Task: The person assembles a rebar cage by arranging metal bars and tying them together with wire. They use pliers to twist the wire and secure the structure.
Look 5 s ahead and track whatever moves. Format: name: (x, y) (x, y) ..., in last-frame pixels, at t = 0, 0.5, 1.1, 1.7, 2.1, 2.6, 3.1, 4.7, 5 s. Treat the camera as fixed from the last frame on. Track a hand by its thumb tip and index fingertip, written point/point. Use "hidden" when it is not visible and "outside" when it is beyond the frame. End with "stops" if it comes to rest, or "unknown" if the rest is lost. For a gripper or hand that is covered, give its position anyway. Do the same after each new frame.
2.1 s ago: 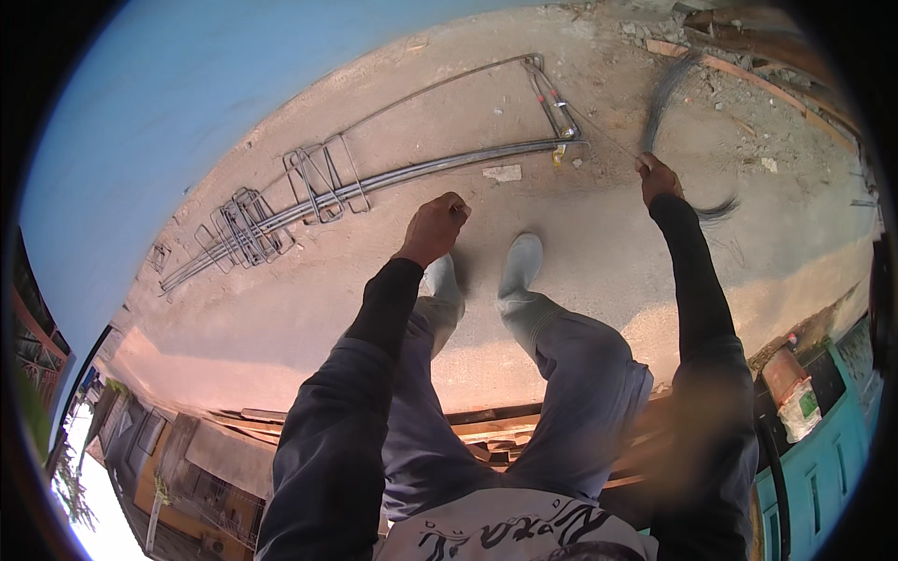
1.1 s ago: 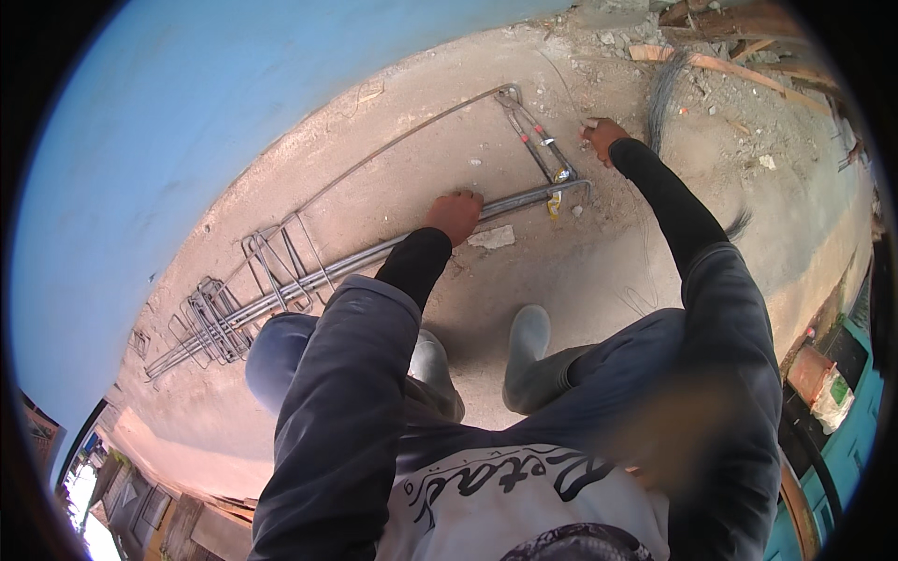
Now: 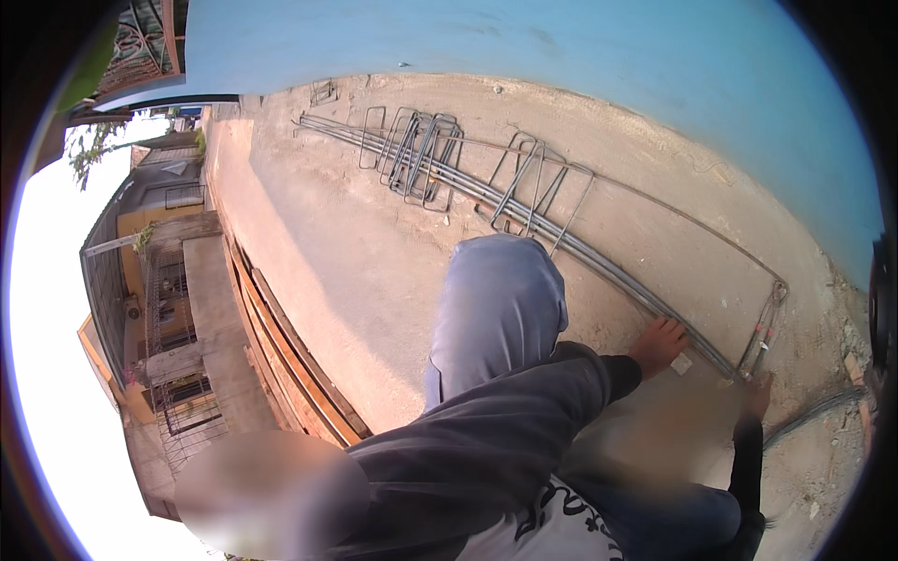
thin strand of tie wire: hidden hidden hidden hidden hidden (812, 298) (766, 405) hidden hidden
rectangular steel stirrup: (568, 208) (568, 208) (571, 215) (565, 211) (565, 209) (565, 209) (565, 209) (672, 293) (676, 300)
long rebar with hooked end: (624, 188) (624, 188) (620, 183) (604, 179) (600, 184) (687, 227) (725, 277) stops
left hand: (678, 347)/(685, 338) (686, 340)/(687, 333) (610, 181)/(613, 190) (622, 177)/(621, 183) (609, 181)/(606, 185) (697, 235)/(688, 239) (693, 371)/(693, 362) (671, 281)/(670, 286) (680, 291)/(679, 298)
right hand: (751, 379)/(769, 372) (751, 382)/(755, 383) (789, 293)/(798, 287) (789, 310)/(797, 290) (775, 317)/(778, 296) (794, 316)/(799, 318) (746, 415)/(749, 409) (743, 378)/(749, 380) (742, 366)/(748, 368)

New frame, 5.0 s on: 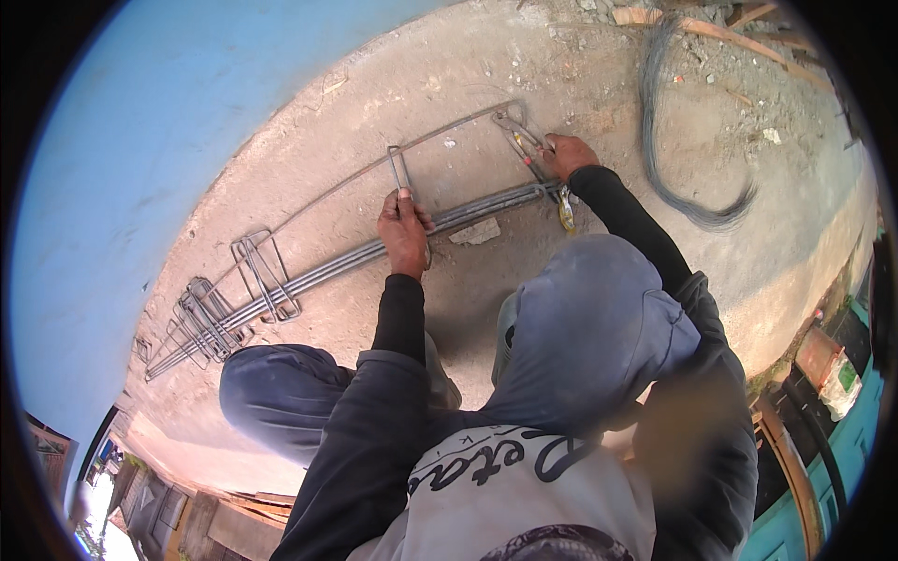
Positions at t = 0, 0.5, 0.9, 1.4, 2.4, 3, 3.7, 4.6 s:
pliers with red-banded handles: (523, 146) (531, 141) (599, 81) (592, 71) stops
rectangular steel stirrup: (408, 202) (399, 201) (397, 187) (411, 184) (410, 185) (415, 187) (420, 183) (430, 183)
long rebar with hooked end: (344, 182) (344, 182) (344, 182) (344, 182) (344, 182) (344, 182) (284, 210) (274, 212)
long rebar with hooked end: hidden hidden (350, 260) (350, 260) (341, 275) (329, 285) (272, 320) (272, 320)
left hand: (405, 191)/(415, 193) (390, 185)/(403, 199) (387, 173)/(402, 184) (398, 169)/(412, 178) (448, 238)/(440, 234) (449, 246)/(437, 237) (368, 151)/(355, 147) (408, 126)/(399, 129)
right hand: (540, 152)/(551, 144) (540, 158)/(547, 141) (593, 88)/(616, 86) (553, 162)/(558, 159) (540, 183)/(543, 176) (576, 156)/(574, 147) (521, 86)/(529, 71) (516, 84)/(526, 74)

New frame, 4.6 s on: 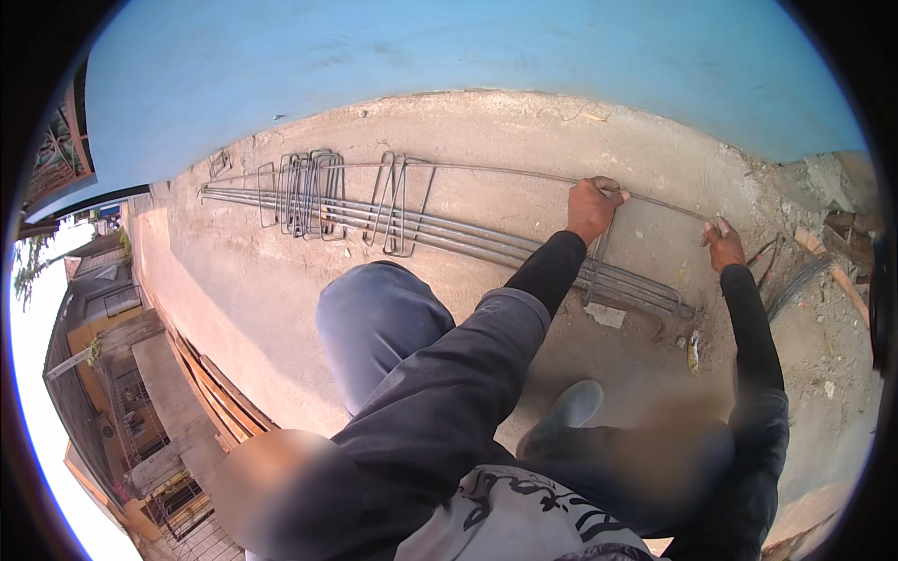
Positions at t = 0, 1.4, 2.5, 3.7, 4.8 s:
thin strand of tie wire: hidden (707, 190) (706, 176) hidden (620, 190)
long rebar with hooked end: (505, 170) (515, 172) (513, 172) (479, 174) (511, 170)
left hand: (624, 196)/(612, 192) (618, 191)/(612, 187) (624, 190)/(615, 191) (625, 206)/(616, 199) (628, 175)/(618, 178)
right hand: (703, 226)/(710, 222) (701, 221)/(701, 232) (715, 209)/(712, 210) (646, 233)/(640, 231) (615, 194)/(619, 195)

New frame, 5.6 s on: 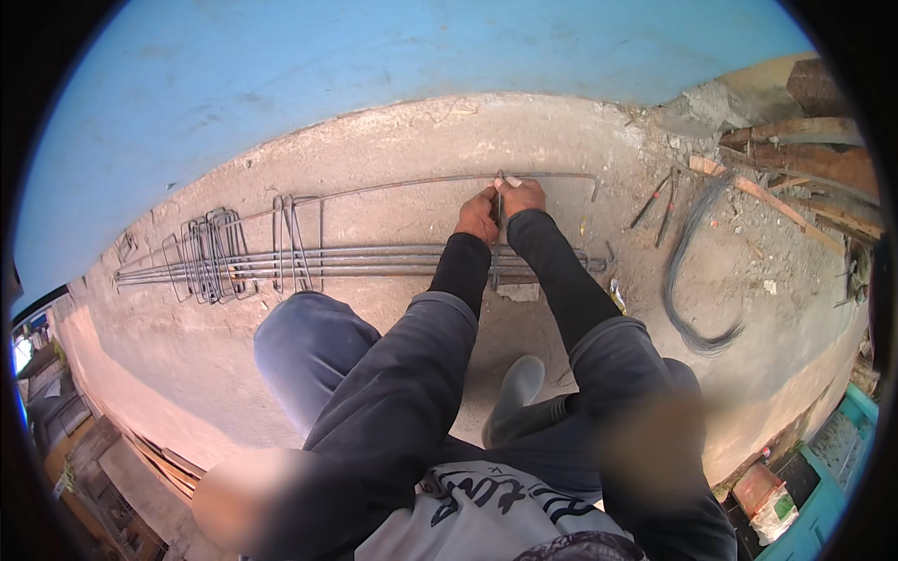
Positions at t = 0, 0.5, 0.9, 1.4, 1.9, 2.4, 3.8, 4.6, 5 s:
pliers with red-banded handles: (658, 202) (658, 202) (658, 202) (658, 202) (658, 202) (658, 202) (669, 194) (656, 214) (589, 218)
thin strand of tie wire: (500, 181) (503, 181) (503, 168) (501, 170) (509, 173) (498, 139) (557, 132) (548, 138) (557, 144)
left hand: (497, 189)/(501, 190) (494, 181)/(498, 184) (492, 183)/(497, 173) (485, 175)/(484, 172) (490, 177)/(490, 176) (507, 180)/(503, 181) (492, 175)/(484, 173) (487, 183)/(488, 179) (504, 180)/(501, 175)
right hand: (497, 178)/(508, 179) (499, 181)/(514, 184) (497, 180)/(506, 179) (493, 178)/(501, 178) (512, 190)/(521, 190) (494, 143)/(493, 143) (646, 204)/(672, 204) (646, 228)/(643, 222) (634, 247)/(618, 223)

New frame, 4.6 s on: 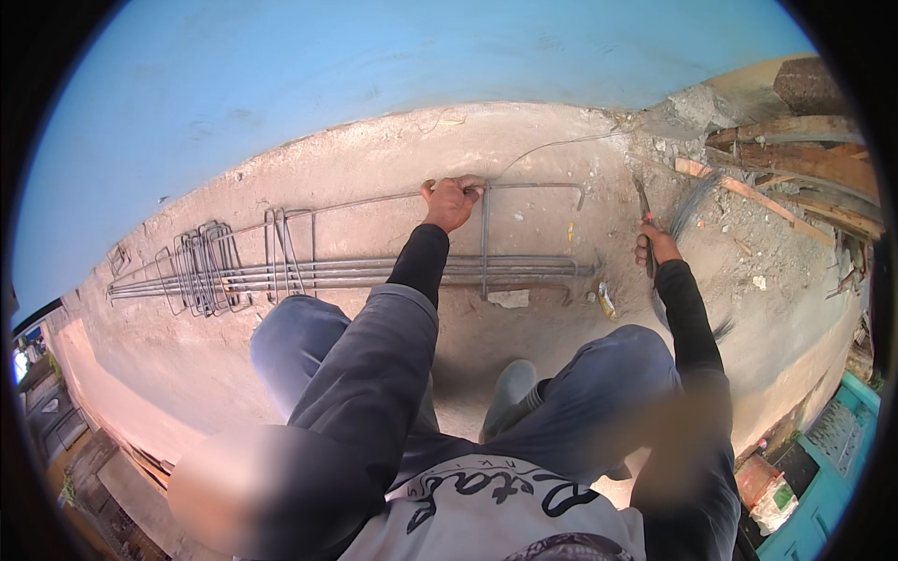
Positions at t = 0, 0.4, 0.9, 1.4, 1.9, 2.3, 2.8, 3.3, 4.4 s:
pliers with red-banded handles: (647, 220) (585, 228) (576, 214) (553, 170) (527, 158) (515, 156) (522, 161) (527, 168) (534, 168)
thin strand of tie wire: (540, 146) (550, 151) (545, 145) (529, 128) (522, 140) (515, 139) (522, 148) hidden hidden
rectangular steel stirrup: (485, 243) (496, 244) (495, 244) (494, 245) (496, 231) (499, 234) (503, 234) (495, 221) (498, 233)
left hand: (480, 191)/(482, 187) (497, 188)/(494, 183) (506, 182)/(497, 181) (504, 175)/(496, 182) (499, 197)/(503, 209) (499, 197)/(506, 210) (499, 197)/(504, 209) (542, 173)/(535, 150) (502, 199)/(504, 214)
right hand: (638, 232)/(635, 226) (625, 254)/(610, 229) (614, 228)/(598, 211) (592, 175)/(573, 158) (563, 154)/(543, 141) (550, 144)/(537, 132) (551, 164)/(565, 153) (562, 179)/(563, 166) (581, 164)/(579, 153)

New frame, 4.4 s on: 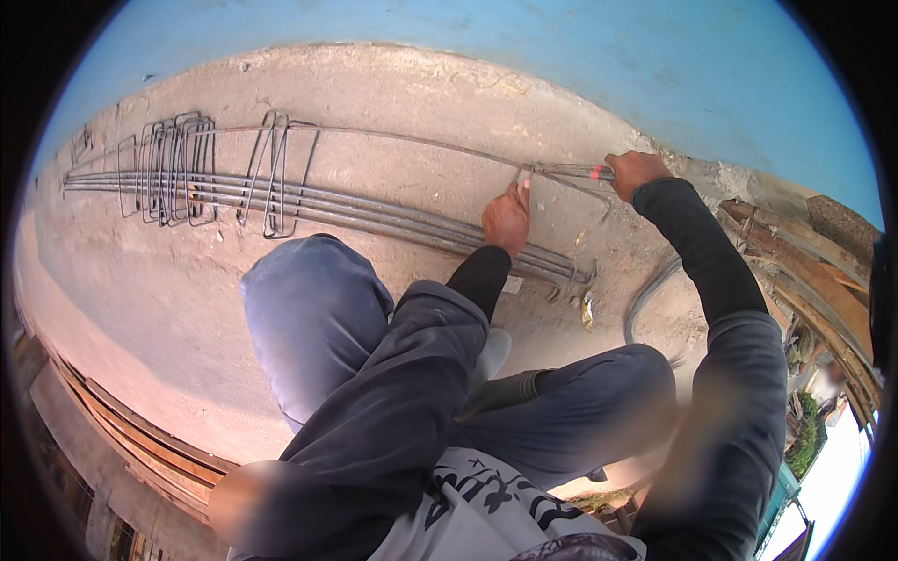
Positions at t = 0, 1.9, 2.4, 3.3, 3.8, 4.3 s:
pliers with red-banded handles: (584, 173) (596, 156) (599, 171) (604, 184) (602, 219) (601, 155)
thin strand of tie wire: hidden hidden (620, 54) (634, 159) (635, 207) (718, 124)
rectangular steel stirrup: (515, 217) (510, 192) stops
left hand: (527, 184)/(520, 197) (586, 169)/(587, 154) (589, 176)/(590, 160) (587, 198)/(595, 178) (602, 205)/(589, 201) (590, 139)/(584, 154)
right hand: (616, 181)/(617, 170) (621, 153)/(619, 131) (611, 183)/(639, 186) (623, 197)/(635, 187) (627, 197)/(621, 202) (662, 165)/(646, 178)

